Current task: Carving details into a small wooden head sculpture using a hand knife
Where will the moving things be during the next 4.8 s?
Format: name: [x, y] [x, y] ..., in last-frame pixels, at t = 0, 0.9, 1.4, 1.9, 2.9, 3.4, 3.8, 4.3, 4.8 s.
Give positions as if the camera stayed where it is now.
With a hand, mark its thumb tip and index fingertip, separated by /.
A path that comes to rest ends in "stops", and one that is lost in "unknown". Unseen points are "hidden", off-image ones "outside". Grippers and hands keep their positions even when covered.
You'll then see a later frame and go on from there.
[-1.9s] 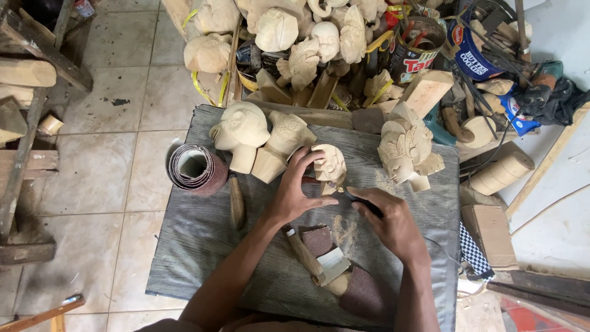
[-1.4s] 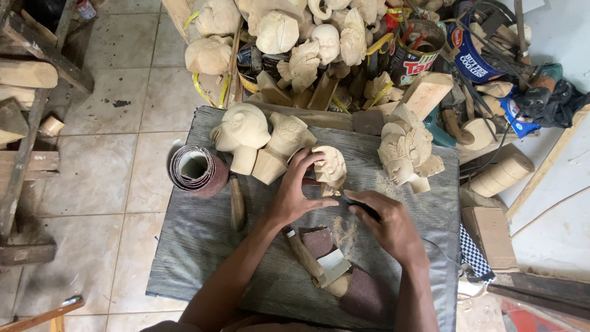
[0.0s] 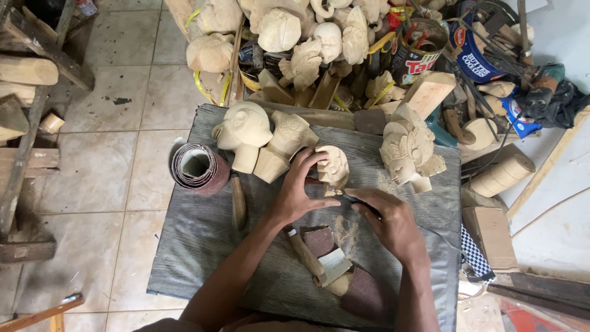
black pen-shaped rotary carving tool: [363, 205] [367, 205] [372, 201] [365, 206] [368, 205] [369, 205] [373, 201] [376, 198] [370, 196]
left hand: [339, 205]/[327, 155] [340, 202]/[321, 164] [341, 201]/[321, 161] [339, 199]/[319, 158] [339, 202]/[318, 159] [338, 202]/[319, 159] [339, 204]/[320, 159] [341, 203]/[324, 162] [340, 204]/[326, 167]
right hand: [352, 204]/[345, 194] [354, 203]/[347, 195] [363, 202]/[354, 192] [353, 208]/[347, 199] [356, 205]/[348, 196] [356, 204]/[349, 195] [360, 201]/[355, 192] [367, 200]/[363, 190] [365, 199]/[360, 189]

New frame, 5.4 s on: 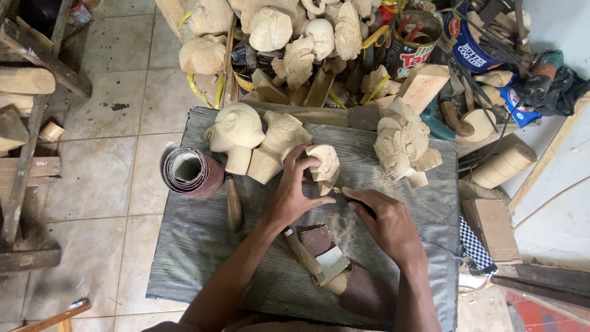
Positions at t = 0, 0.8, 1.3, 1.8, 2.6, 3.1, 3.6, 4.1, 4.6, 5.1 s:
small carved wooden face sculpture: [324, 166] [332, 174] [334, 175] [334, 175] [334, 174] [331, 167] [329, 156] [337, 158] [341, 160] [342, 160]
black pen-shaped rotary carving tool: [360, 204] [356, 207] [363, 207] [368, 207] [364, 208] [368, 192] [357, 187] [351, 190] [347, 186] [342, 185]
left hand: [335, 202]/[319, 164] [331, 206]/[326, 163] [331, 209]/[329, 165] [330, 210]/[327, 166] [333, 212]/[327, 163] [333, 201]/[324, 159] [334, 186]/[330, 149] [330, 181]/[321, 142] [330, 180]/[318, 152] [331, 179]/[319, 154]
right hand: [351, 202]/[341, 193] [346, 209]/[336, 200] [356, 212]/[345, 202] [360, 213]/[351, 203] [357, 214]/[348, 204] [366, 201]/[365, 189] [350, 194]/[352, 175] [345, 199]/[345, 183] [344, 186]/[342, 172] [340, 186]/[336, 169]

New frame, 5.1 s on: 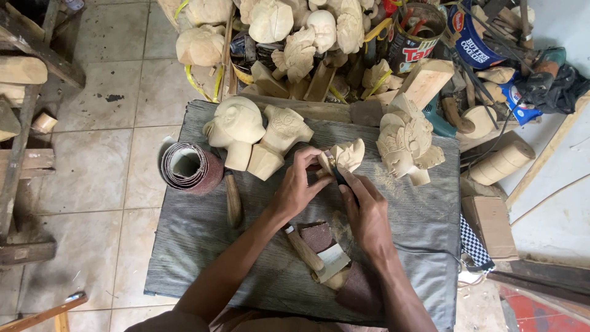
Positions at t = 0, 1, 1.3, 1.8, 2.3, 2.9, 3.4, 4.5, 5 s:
left hand: [332, 176]/[320, 151] [332, 177]/[318, 153] [331, 176]/[317, 154] [329, 171]/[310, 148] [328, 171]/[306, 147] [330, 172]/[308, 146] [330, 172]/[311, 144] [332, 177]/[320, 149] [334, 178]/[326, 152]

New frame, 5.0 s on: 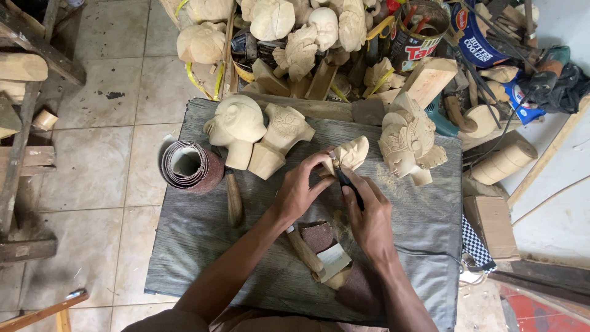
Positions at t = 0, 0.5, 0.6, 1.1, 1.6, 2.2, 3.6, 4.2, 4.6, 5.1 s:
small carved wooden face sculpture: [348, 154] [346, 152] [345, 153] [343, 151] [345, 152] [346, 152] [340, 149] [336, 148] [332, 144] [332, 143]
left hand: [335, 177]/[327, 151] [334, 175]/[323, 152] [334, 175]/[322, 152] [332, 173]/[318, 149] [333, 175]/[322, 151] [334, 174]/[323, 151] [328, 171]/[315, 148] [330, 168]/[311, 145] [327, 165]/[306, 141] [328, 164]/[306, 140]
right hand: [346, 186]/[343, 167] [343, 189]/[339, 168] [344, 188]/[340, 169] [343, 190]/[339, 171] [344, 187]/[340, 170] [343, 188]/[339, 167] [343, 189]/[338, 172] [344, 188]/[339, 172] [343, 191]/[338, 173] [346, 193]/[344, 180]

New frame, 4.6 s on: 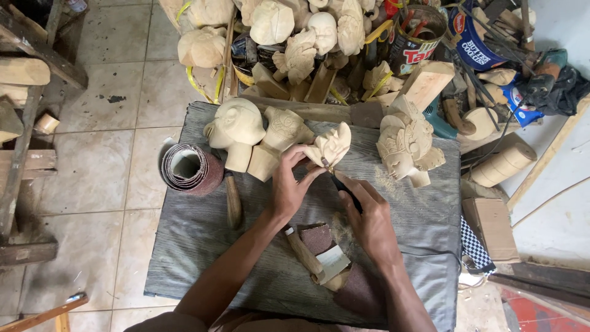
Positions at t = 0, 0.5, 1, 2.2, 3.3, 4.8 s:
left hand: [326, 167]/[305, 144] [327, 167]/[304, 142] [328, 166]/[311, 141] [329, 169]/[313, 141] [328, 172]/[319, 153] [332, 173]/[323, 156]
right hand: [341, 192]/[337, 175] [345, 195]/[342, 182] [351, 196]/[350, 178] [346, 194]/[343, 179] stops

